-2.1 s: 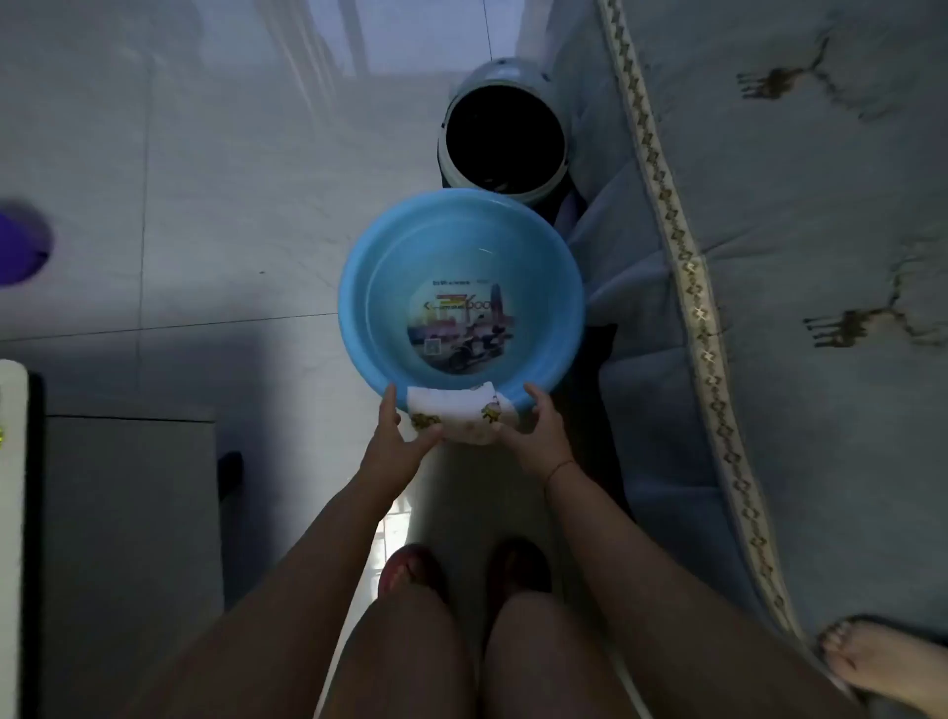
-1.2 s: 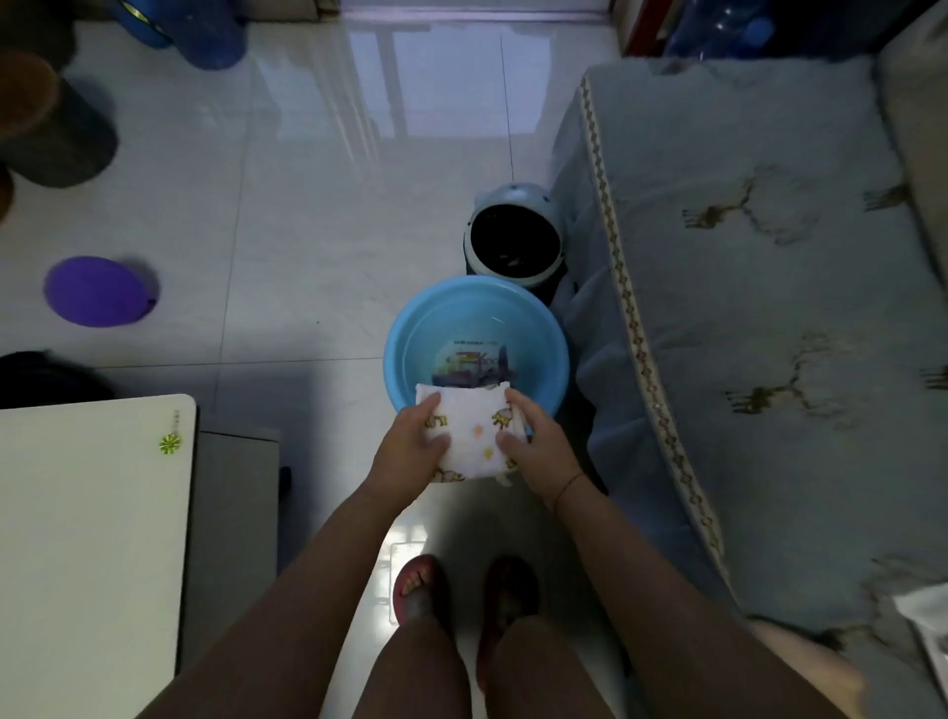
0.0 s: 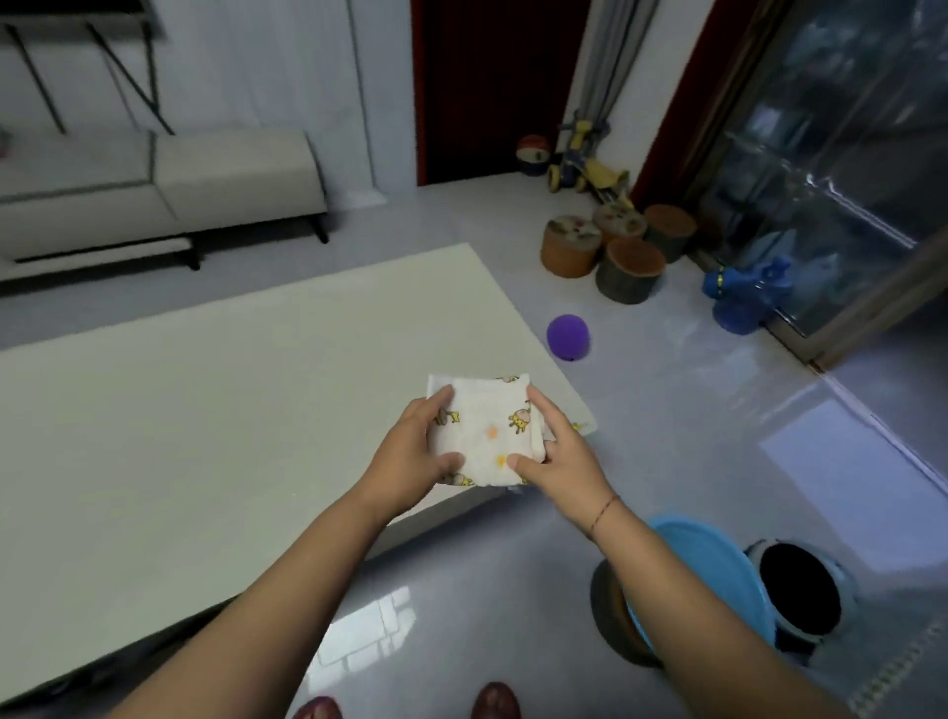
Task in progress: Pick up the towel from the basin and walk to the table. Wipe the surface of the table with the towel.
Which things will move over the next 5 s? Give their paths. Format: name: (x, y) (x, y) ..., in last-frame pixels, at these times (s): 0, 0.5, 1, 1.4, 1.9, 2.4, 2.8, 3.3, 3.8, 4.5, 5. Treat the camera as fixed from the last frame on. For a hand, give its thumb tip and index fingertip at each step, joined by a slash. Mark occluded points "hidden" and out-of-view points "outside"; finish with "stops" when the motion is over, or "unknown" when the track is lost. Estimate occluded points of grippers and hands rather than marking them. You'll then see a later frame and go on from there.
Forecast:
white patterned towel: (484, 431) (39, 566) outside outside outside outside outside outside outside outside outside
left hand: (456, 457)/(450, 389) (2, 619)/outside outside outside outside outside outside outside outside outside outside
right hand: (509, 462)/(524, 390) (83, 591)/(82, 494) outside outside outside outside outside outside outside outside outside

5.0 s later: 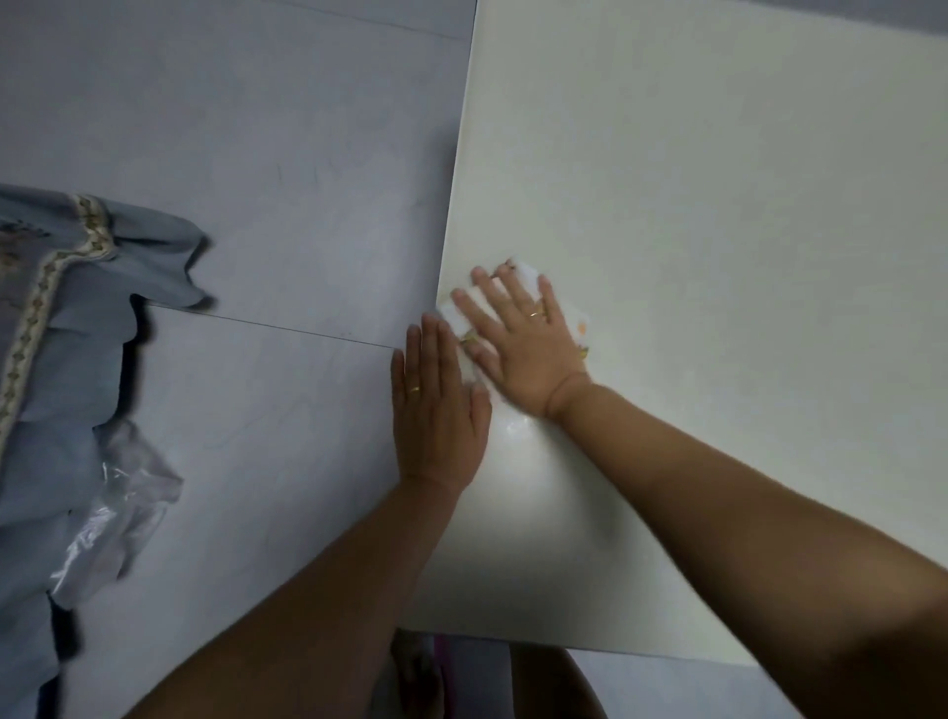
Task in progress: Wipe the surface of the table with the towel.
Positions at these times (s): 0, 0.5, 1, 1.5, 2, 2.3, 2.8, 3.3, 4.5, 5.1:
white patterned towel: (515, 326) (540, 257) (572, 208) (607, 175) (601, 117) (563, 90) (595, 28) (655, 22) (613, 194) (639, 279)
left hand: (471, 379)/(437, 328) (480, 372)/(425, 324) (479, 371)/(446, 319) (488, 334)/(457, 286) (528, 233)/(501, 181) (528, 234)/(502, 181) (530, 231)/(505, 181) (528, 228)/(504, 180) (528, 231)/(503, 178) (545, 339)/(516, 282)
right hand: (474, 336)/(465, 287) (501, 260)/(500, 214) (531, 204)/(537, 158) (568, 159)/(590, 115) (565, 97)/(592, 59) (527, 88)/(530, 42) (550, 22)/outside (616, 10)/outside (577, 187)/(591, 142) (604, 279)/(606, 232)

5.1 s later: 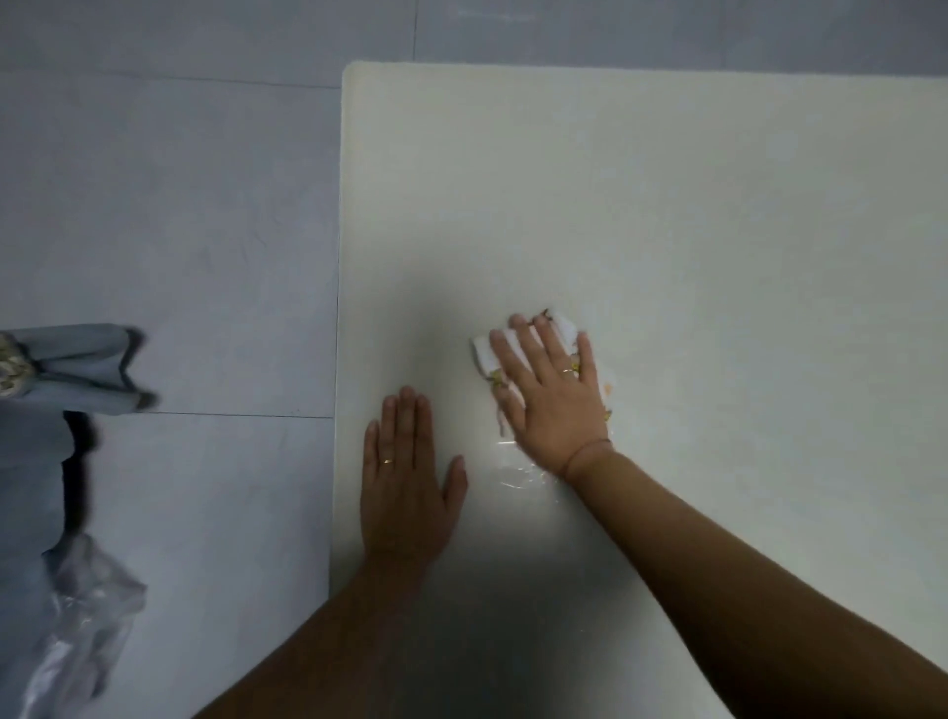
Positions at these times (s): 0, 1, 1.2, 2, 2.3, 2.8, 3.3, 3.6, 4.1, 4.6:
white patterned towel: (542, 379) (604, 431) (524, 475) (586, 508) (575, 578) (593, 651) (679, 694) outside (599, 684) (629, 610)
left hand: (454, 456)/(418, 399) (435, 459)/(418, 401) (435, 459)/(420, 400) (432, 458)/(418, 403) (428, 488)/(408, 429) (457, 637)/(444, 568) (457, 635)/(442, 566) (460, 640)/(441, 567) (467, 639)/(443, 569) (550, 564)/(526, 506)
right hand: (506, 384)/(505, 333) (564, 415)/(582, 367) (480, 471)/(498, 417) (548, 496)/(575, 445) (533, 588)/(530, 528) (554, 660)/(549, 598) (633, 685)/(639, 620) outside/(548, 654) (553, 671)/(581, 608) (586, 607)/(601, 544)

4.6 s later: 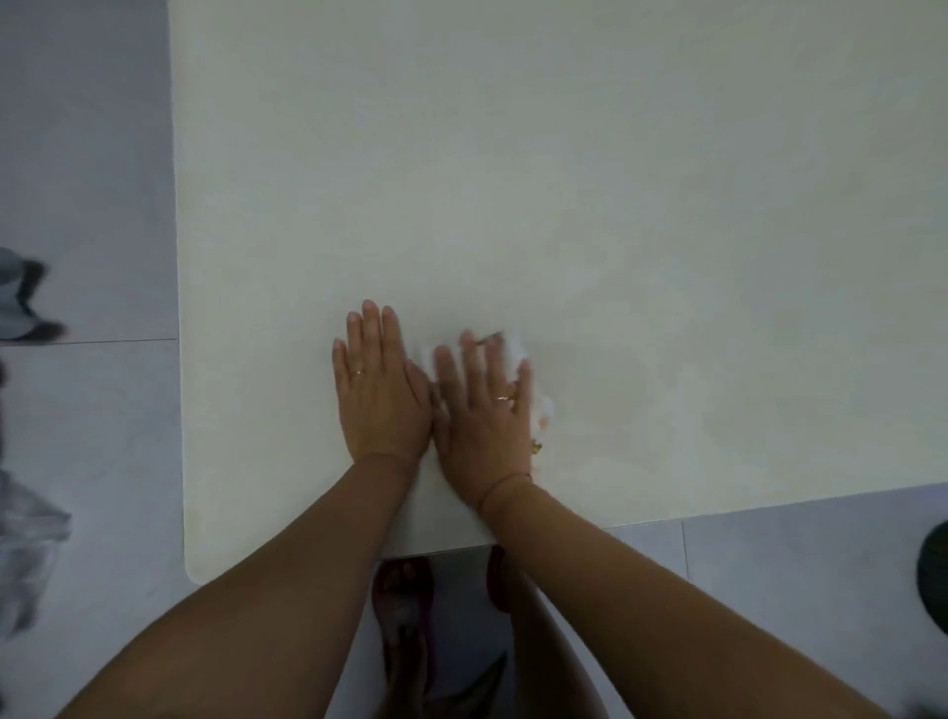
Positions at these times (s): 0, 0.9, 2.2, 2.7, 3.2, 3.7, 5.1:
white patterned towel: (483, 400) (501, 293) (535, 139) (513, 95) (485, 62) (499, 32) outside
left hand: (403, 362)/(380, 314) (405, 368)/(380, 319) (413, 181)/(389, 136) (411, 184)/(387, 138) (413, 192)/(388, 140) (412, 186)/(388, 138) (428, 89)/(390, 51)
right hand: (440, 399)/(455, 344) (455, 292)/(472, 243) (496, 129)/(522, 84) (474, 86)/(500, 43) (443, 53)/(466, 9) (457, 23)/outside outside

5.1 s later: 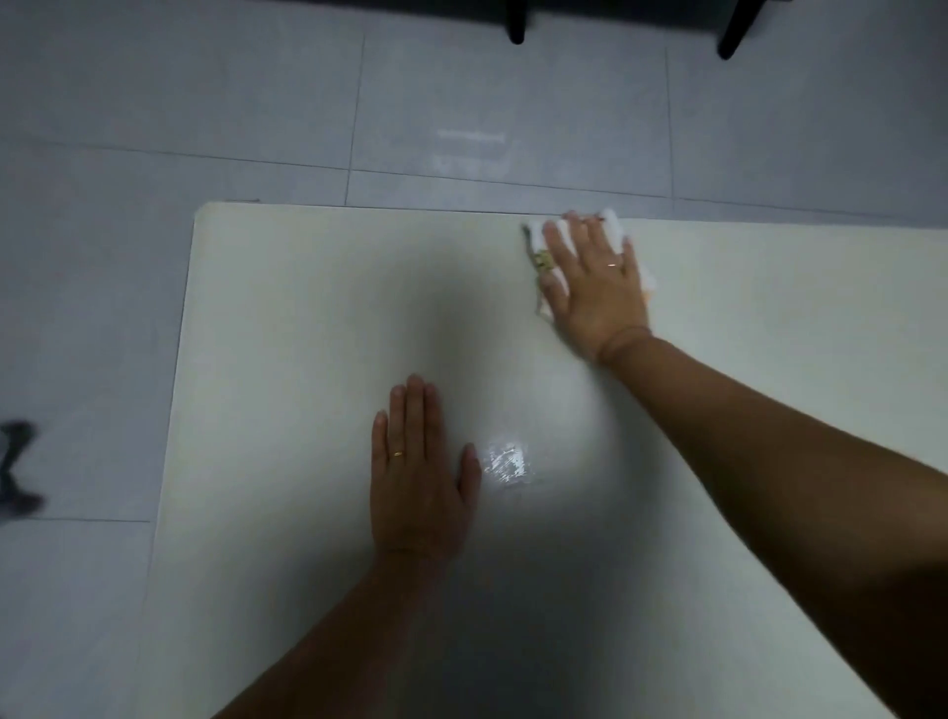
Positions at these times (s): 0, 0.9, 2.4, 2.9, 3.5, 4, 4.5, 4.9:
white patterned towel: (590, 271) (593, 372) (613, 577) (652, 647) outside outside outside outside
left hand: (463, 443)/(423, 388) (467, 442)/(422, 388) (522, 541)/(485, 480) (565, 718)/(535, 644) outside/(536, 648) outside/(539, 662) outside outside
right hand: (549, 272)/(555, 223) (552, 383)/(552, 330) (569, 588)/(576, 519) (601, 648)/(618, 580) outside/(588, 667) outside outside outside

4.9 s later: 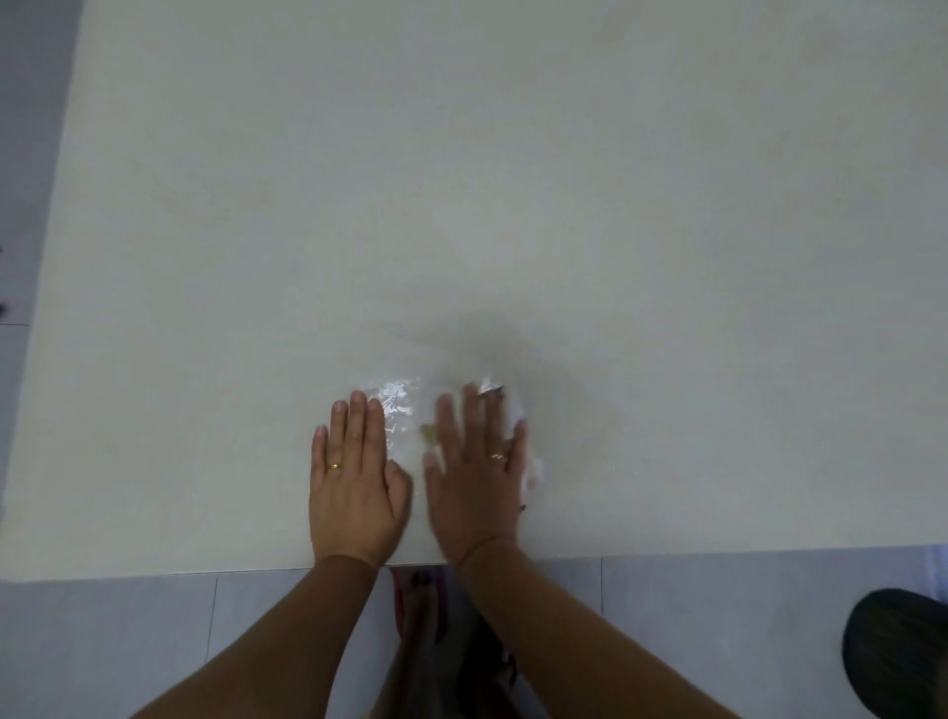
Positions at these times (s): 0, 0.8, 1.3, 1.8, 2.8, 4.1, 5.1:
white patterned towel: (480, 449) (617, 502) (647, 500) (684, 470) (652, 347) (602, 222) (610, 142)
left hand: (384, 462)/(367, 404) (386, 462)/(366, 405) (401, 453)/(372, 398) (550, 416)/(521, 362) (543, 419)/(518, 366) (540, 253)/(516, 210) (539, 258)/(512, 212)
right hand: (434, 449)/(451, 395) (579, 503)/(587, 449) (608, 500)/(616, 443) (647, 480)/(644, 427) (622, 364)/(620, 316) (569, 219)/(590, 174) (571, 136)/(595, 95)

